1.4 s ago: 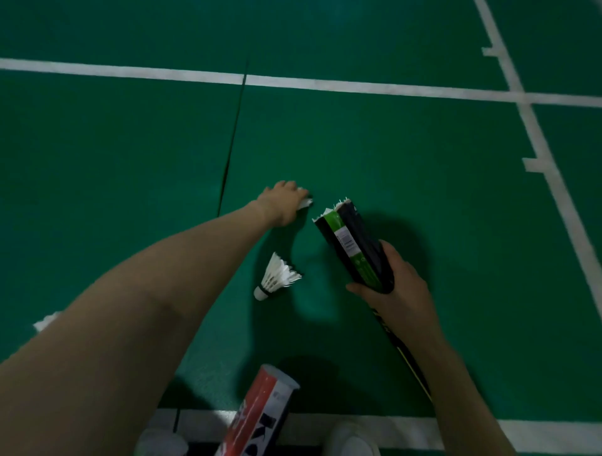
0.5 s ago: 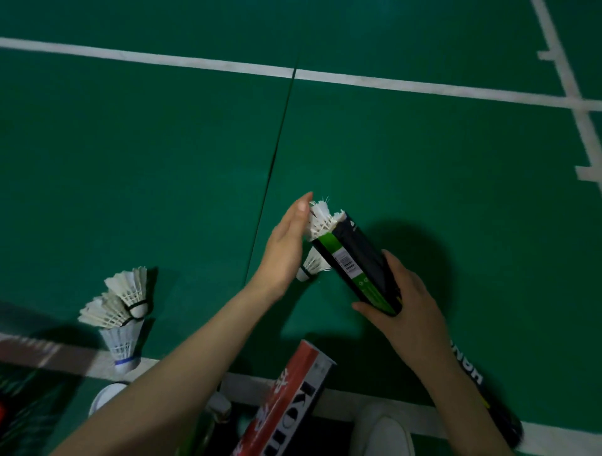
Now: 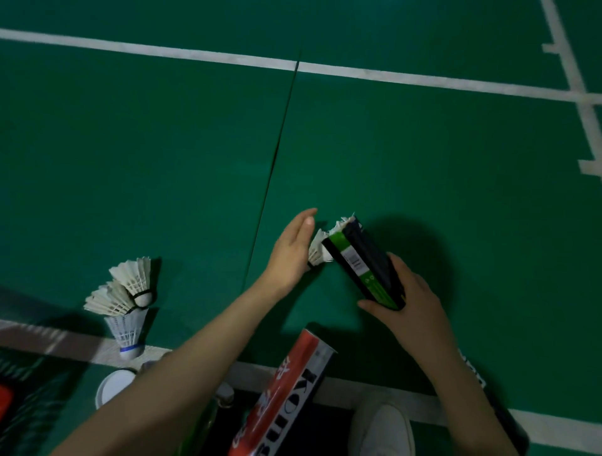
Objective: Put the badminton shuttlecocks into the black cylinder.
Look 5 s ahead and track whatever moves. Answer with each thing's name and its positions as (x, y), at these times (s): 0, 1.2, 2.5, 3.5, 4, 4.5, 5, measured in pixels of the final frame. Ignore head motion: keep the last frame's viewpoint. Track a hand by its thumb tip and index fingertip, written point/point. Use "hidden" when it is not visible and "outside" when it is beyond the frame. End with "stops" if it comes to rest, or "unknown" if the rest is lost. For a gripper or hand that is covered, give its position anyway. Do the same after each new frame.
black shuttlecock tube: (419, 329) (400, 318) (325, 281) (270, 264) (247, 275) (241, 320) (270, 320)
white feather shuttlecock: (318, 250) (302, 212) hidden hidden hidden hidden hidden
white feather shuttlecock: (110, 300) (110, 300) (146, 252) hidden hidden hidden hidden
white feather shuttlecock: (134, 279) (134, 279) (134, 279) (105, 277) (85, 276) (71, 312) hidden
white round tube lid: hidden hidden (422, 315) hidden hidden hidden (364, 357)
left hand: (316, 222)/(320, 211) (298, 211)/(295, 185) (149, 235)/(151, 244) (140, 296)/(132, 264) (65, 262)/(66, 276) (68, 309)/(80, 313) (115, 325)/(135, 292)
right hand: (358, 301)/(387, 250) (336, 293)/(364, 238) (261, 290)/(260, 232) (207, 284)/(207, 229) (186, 298)/(183, 231) (185, 339)/(173, 272) (218, 339)/(201, 280)

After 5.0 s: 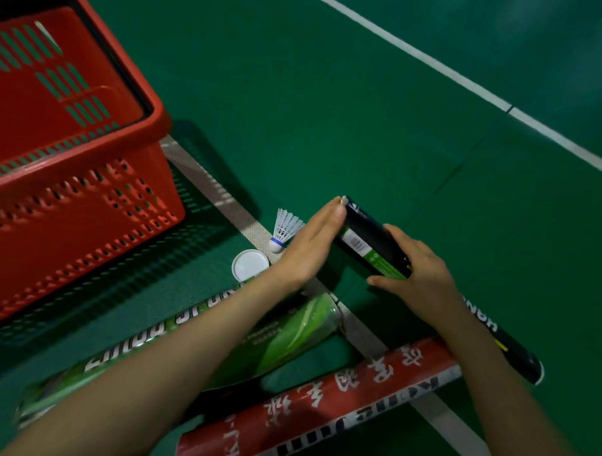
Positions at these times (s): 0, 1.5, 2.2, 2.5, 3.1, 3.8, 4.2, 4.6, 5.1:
black shuttlecock tube: (433, 290) (422, 274) (421, 272) (419, 268) (416, 268) (412, 272) (409, 274) (396, 269) (397, 266)
plastic shuttlecock with blue band: (284, 229) (323, 191) (311, 216) (313, 206) hidden hidden hidden hidden hidden
white round tube lid: (250, 266) (250, 266) (250, 266) (250, 266) (250, 266) (252, 265) (249, 239) (282, 224) (283, 217)
white round tube lid: (539, 374) (520, 333) (523, 322) (519, 322) (517, 322) (514, 319) (514, 318) (480, 314) (480, 314)
left hand: (342, 207)/(347, 196) (317, 187)/(320, 165) (309, 212)/(305, 202) (338, 237)/(314, 193) (327, 234)/(320, 195) (249, 276)/(251, 250) (242, 224)/(237, 225) (278, 212)/(291, 204) (279, 200)/(290, 186)
right hand: (369, 276)/(386, 221) (360, 268)/(378, 211) (357, 274)/(370, 219) (356, 270)/(371, 213) (352, 267)/(368, 212) (345, 269)/(356, 216) (344, 274)/(353, 219) (334, 278)/(341, 220) (332, 274)/(339, 218)

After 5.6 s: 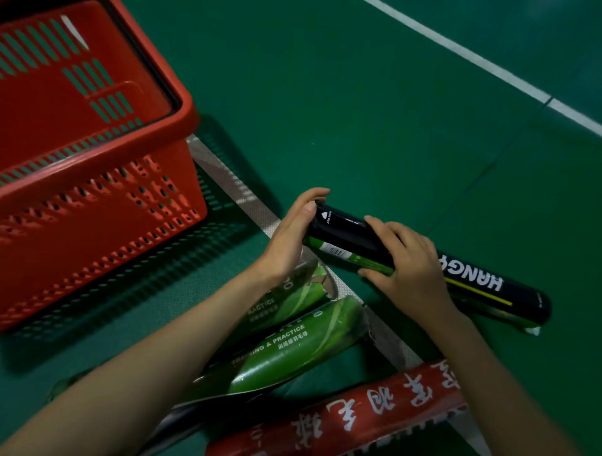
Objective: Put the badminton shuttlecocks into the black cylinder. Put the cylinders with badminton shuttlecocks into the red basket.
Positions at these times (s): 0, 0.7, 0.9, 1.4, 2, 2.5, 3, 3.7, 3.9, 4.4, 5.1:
black shuttlecock tube: (429, 268) (420, 268) (419, 272) (421, 268) (416, 266) (418, 263) (416, 259) (377, 253) (379, 242) (420, 187) (553, 191)
left hand: (316, 200)/(335, 193) (298, 189)/(314, 187) (294, 191)/(315, 190) (283, 182)/(303, 185) (291, 176)/(309, 170) (325, 201)/(319, 178) (326, 207)/(309, 182) (304, 247)/(314, 205) (332, 251)/(347, 203) (429, 222)/(432, 161) outside/(601, 116)
right hand: (360, 272)/(369, 219) (347, 266)/(357, 215) (345, 271)/(355, 219) (347, 264)/(359, 213) (341, 260)/(354, 208) (346, 263)/(358, 210) (341, 256)/(347, 203) (422, 291)/(441, 246) (441, 274)/(455, 228) (525, 157)/(599, 75) outside

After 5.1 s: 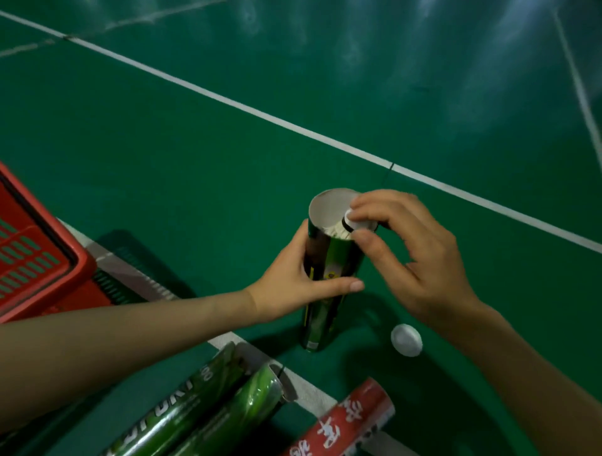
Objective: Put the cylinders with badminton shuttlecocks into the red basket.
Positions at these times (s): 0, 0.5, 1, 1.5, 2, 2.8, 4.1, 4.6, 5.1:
black shuttlecock tube: (326, 273) (355, 306) (343, 315) (347, 295) (349, 290) (358, 274) (346, 276) (337, 284) (333, 284)
white round tube lid: (406, 339) (406, 339) (406, 339) (406, 339) (406, 339) (400, 336) (374, 228) (347, 233) (351, 243)
left hand: (359, 282)/(339, 226) (388, 341)/(366, 264) (376, 342)/(352, 267) (378, 317)/(348, 252) (378, 310)/(349, 248) (382, 297)/(355, 247) (380, 295)/(350, 247) (364, 299)/(341, 248) (343, 224)/(365, 230)
right hand: (356, 223)/(350, 213) (395, 280)/(399, 257) (355, 288)/(355, 278) (357, 258)/(350, 241) (363, 252)/(365, 244) (397, 334)/(398, 325) (362, 230)/(365, 225) (327, 243)/(334, 199) (357, 194)/(342, 171)

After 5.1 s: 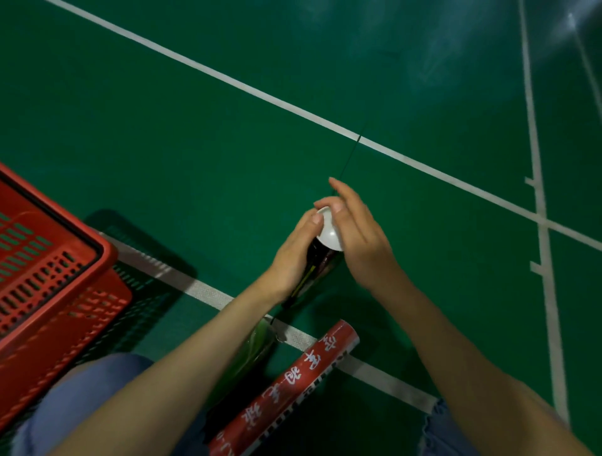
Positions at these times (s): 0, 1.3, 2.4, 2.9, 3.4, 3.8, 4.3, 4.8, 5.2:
black shuttlecock tube: (318, 260) (286, 256) (241, 266) (172, 254) (93, 245) (26, 247) (35, 240) outside outside
white round tube lid: (329, 228) (280, 216) (200, 284) (173, 236) (89, 246) (44, 260) (40, 274) outside hidden
green shuttlecock tube: (222, 329) (222, 329) (152, 365) (95, 274) outside outside outside stops
left hand: (324, 217)/(339, 220) (274, 224)/(279, 216) (181, 350)/(162, 331) (139, 228)/(108, 201) outside outside (10, 299)/outside outside outside
right hand: (335, 199)/(323, 179) (272, 261)/(284, 205) (222, 295)/(200, 258) (171, 267)/(165, 206) (102, 270)/(84, 209) (49, 279)/(32, 219) (71, 284)/(9, 233) (41, 291)/outside (43, 273)/outside

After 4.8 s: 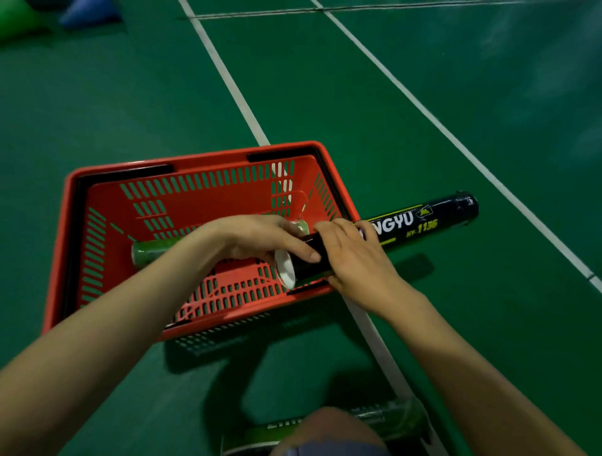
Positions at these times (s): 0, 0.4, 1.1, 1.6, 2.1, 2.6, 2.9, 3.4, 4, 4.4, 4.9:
black shuttlecock tube: (378, 235) (341, 241) (242, 262) (176, 285) (176, 285) (176, 285) (176, 285) (176, 285) (176, 285) (176, 285) hidden
green shuttlecock tube: (325, 423) (325, 423) (325, 423) (325, 423) (325, 423) (321, 445) (331, 406) (340, 309) (237, 210) (221, 225) (211, 220)
red shuttlecock tube: outside outside outside outside outside outside outside (459, 378) (343, 261) (291, 256) (241, 264)
left hand: (316, 257)/(315, 256) (241, 275)/(258, 238) (224, 290)/(226, 250) (239, 271)/(234, 260) (344, 387)/(338, 358) outside/(333, 434) (346, 447)/(341, 389) (362, 348)/(363, 271) (237, 240)/(240, 188) (221, 237)/(228, 203) (197, 279)/(219, 262)
right hand: (334, 274)/(319, 227) (337, 260)/(327, 208) (250, 276)/(240, 239) (282, 262)/(280, 244) (388, 362)/(383, 340) outside outside (427, 394)/(413, 324) (323, 283)/(304, 224) (281, 271)/(253, 228) (236, 279)/(220, 245)

